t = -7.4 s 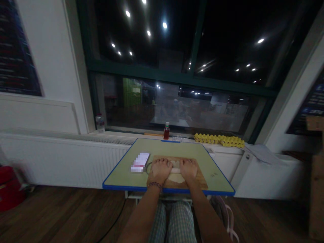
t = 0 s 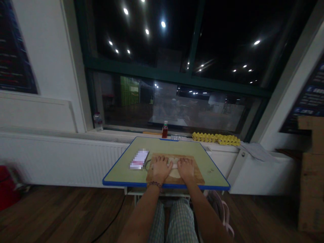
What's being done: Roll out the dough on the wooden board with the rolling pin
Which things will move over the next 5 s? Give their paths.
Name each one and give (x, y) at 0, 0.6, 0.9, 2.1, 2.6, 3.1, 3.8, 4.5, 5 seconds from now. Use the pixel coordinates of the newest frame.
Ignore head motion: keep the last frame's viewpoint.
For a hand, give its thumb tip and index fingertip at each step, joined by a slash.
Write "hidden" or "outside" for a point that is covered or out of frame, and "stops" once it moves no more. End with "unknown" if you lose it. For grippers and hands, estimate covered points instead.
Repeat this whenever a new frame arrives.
wooden rolling pin: (174, 166) (173, 164) (173, 163) (172, 159) stops
right hand: (180, 161)/(181, 161) (179, 158)/(180, 160) (179, 158)/(179, 158) (178, 152)/(177, 150) (177, 149)/(176, 147) unknown

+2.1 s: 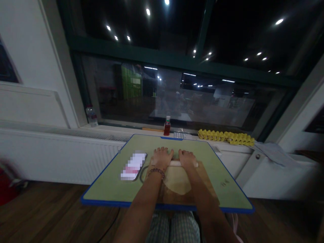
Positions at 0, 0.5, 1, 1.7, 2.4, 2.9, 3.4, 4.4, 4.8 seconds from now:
wooden rolling pin: (175, 163) (174, 162) (174, 161) (175, 160) (174, 161) (174, 162) (175, 163) (176, 169) (177, 173)

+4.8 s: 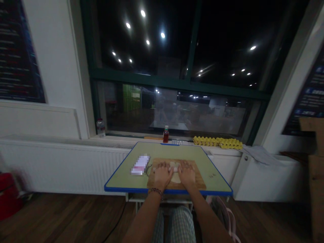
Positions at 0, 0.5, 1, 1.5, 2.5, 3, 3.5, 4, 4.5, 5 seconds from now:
wooden rolling pin: (175, 169) (174, 171) (173, 169) (173, 168) (172, 165) (174, 162) (186, 151) stops
flat sheet of dough: (175, 175) (175, 175) (175, 175) (175, 175) (175, 175) (175, 175) (175, 172) (175, 171) (176, 167) (173, 171)
left hand: (172, 168)/(169, 166) (174, 173)/(171, 170) (176, 171)/(169, 164) (174, 166)/(170, 162) (171, 158)/(169, 157) (175, 184)/(176, 169) (179, 184)/(181, 174) (176, 179)/(181, 174) (172, 169)/(175, 169) (169, 164)/(170, 160)
right hand: (180, 166)/(182, 162) (181, 171)/(182, 165) (179, 166)/(180, 164) (179, 164)/(179, 164) (175, 159)/(173, 158) (179, 164)/(178, 162) (189, 156)/(188, 155) stops

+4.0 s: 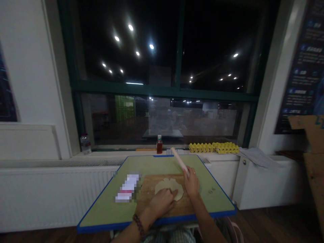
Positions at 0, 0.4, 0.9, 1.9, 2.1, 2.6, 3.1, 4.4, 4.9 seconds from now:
wooden rolling pin: (182, 165) (182, 165) (183, 164) (180, 165) (181, 165) (175, 170) (171, 175) (169, 195) (169, 186)
left hand: (171, 202)/(177, 194) (166, 189)/(170, 188) (162, 183)/(164, 176) (163, 207)/(165, 196) (161, 199)/(163, 191) (164, 206)/(165, 194) (165, 197)/(167, 186) (165, 201)/(163, 186) (165, 178)/(162, 173)
right hand: (185, 170)/(184, 168) (186, 170)/(184, 168) (186, 169)/(184, 168) (184, 170)/(184, 169) (184, 170)/(183, 169) (177, 174)/(177, 172) (175, 178)/(174, 176) (179, 198)/(173, 190) (174, 179)/(174, 178)

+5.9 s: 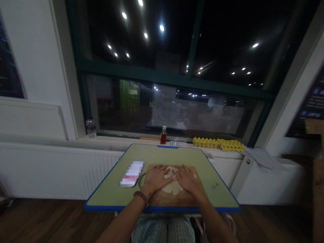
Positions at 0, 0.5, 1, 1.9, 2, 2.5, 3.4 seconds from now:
left hand: (175, 177)/(170, 171) (171, 168)/(167, 165) (166, 162)/(162, 161) (168, 170)/(164, 165) (169, 172)/(164, 165) (169, 181)/(167, 174) (171, 179)/(167, 174)
right hand: (176, 172)/(175, 171) (175, 168)/(173, 167) (175, 166)/(173, 166) (177, 170)/(177, 169) (177, 171)/(178, 170) (182, 177)/(181, 173) (182, 174)/(183, 171)

